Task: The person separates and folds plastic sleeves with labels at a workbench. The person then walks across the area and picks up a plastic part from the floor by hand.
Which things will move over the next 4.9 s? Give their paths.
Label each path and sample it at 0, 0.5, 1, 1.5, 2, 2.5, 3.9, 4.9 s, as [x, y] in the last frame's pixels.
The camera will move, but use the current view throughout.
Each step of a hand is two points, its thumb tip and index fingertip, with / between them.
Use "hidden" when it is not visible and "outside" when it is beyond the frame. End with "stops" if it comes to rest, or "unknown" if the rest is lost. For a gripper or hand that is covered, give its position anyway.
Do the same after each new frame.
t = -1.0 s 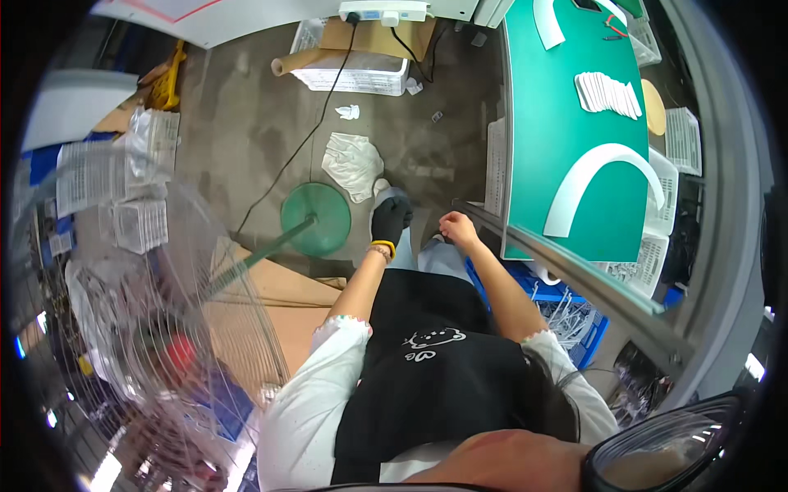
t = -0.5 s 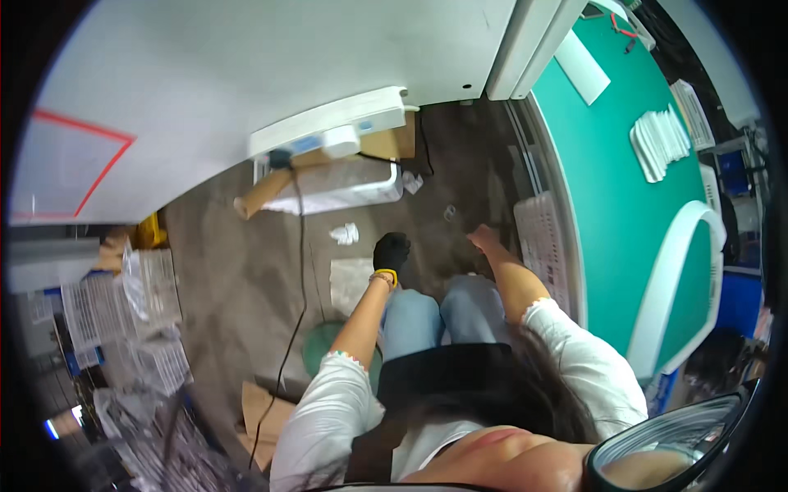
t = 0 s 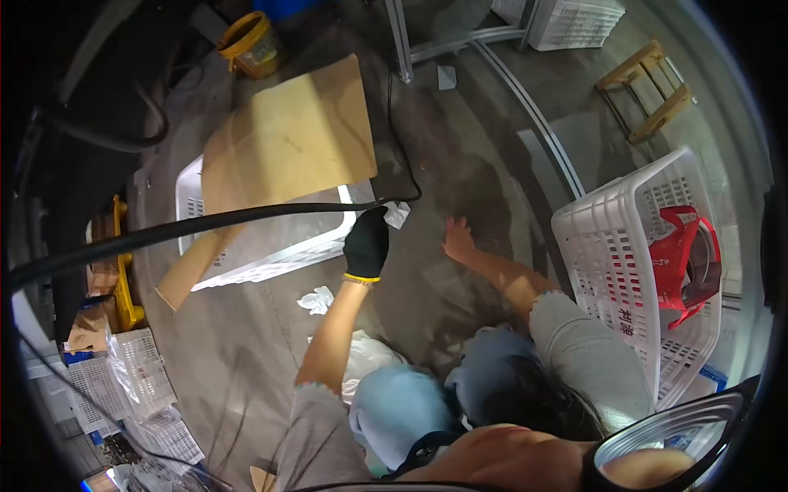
flat white plastic plate: [447, 77] [447, 77] [447, 77] [447, 77] [447, 70] [446, 121] [445, 193] [469, 220]
small grey plastic clip: [464, 209] [467, 174] [468, 138] [453, 117] [448, 106] [459, 144] [472, 227] [494, 253]
large white cloth rag: [367, 360] [367, 360] [367, 360] [367, 360] [367, 360] [367, 360] [306, 389] [305, 241]
left hand: [380, 223]/[385, 213] [320, 234]/[319, 225] [311, 216]/[311, 219] [313, 222]/[315, 226] [315, 222]/[318, 226] [314, 219]/[315, 222] [291, 396]/[283, 389] [284, 229]/[268, 215]
right hand: [441, 244]/[452, 220] [464, 167]/[465, 167] [462, 125]/[472, 119] [441, 98]/[448, 85] [437, 91]/[443, 89] [461, 123]/[464, 126] [467, 199]/[467, 204] [482, 223]/[479, 223]

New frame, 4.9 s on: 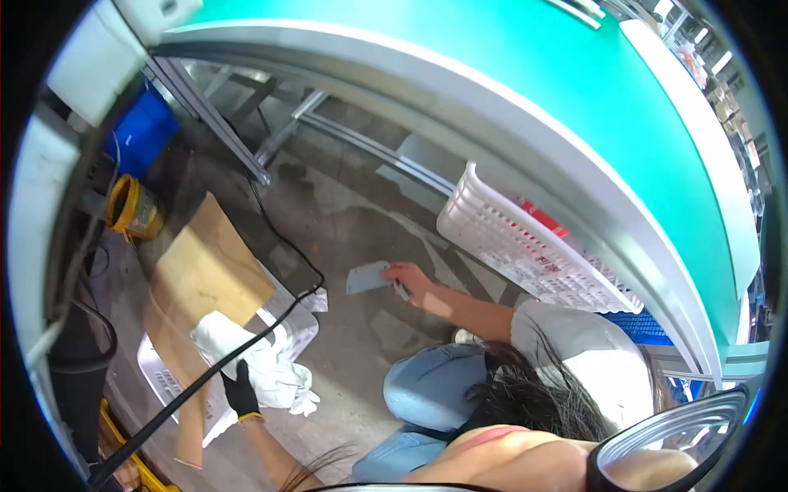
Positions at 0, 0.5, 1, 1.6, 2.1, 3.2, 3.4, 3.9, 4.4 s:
flat white plastic plate: [368, 278] [394, 291] [473, 350] [583, 423] [643, 429] [708, 425] [702, 449] hidden hidden
small grey plastic clip: [401, 292] [438, 313] [535, 373] [638, 416] [677, 416] [706, 442] [694, 470] hidden hidden
left hand: [240, 363]/[223, 357] [248, 361]/[223, 366] [314, 416]/[280, 423] [530, 489]/[519, 485] outside outside [642, 468]/[638, 461] [715, 384]/[710, 386] [737, 345]/[734, 349]
right hand: [383, 272]/[382, 272] [419, 287]/[420, 290] [502, 346]/[499, 345] [609, 408]/[598, 404] [655, 418]/[651, 418] [705, 431]/[701, 433] [697, 457]/[693, 459] unknown

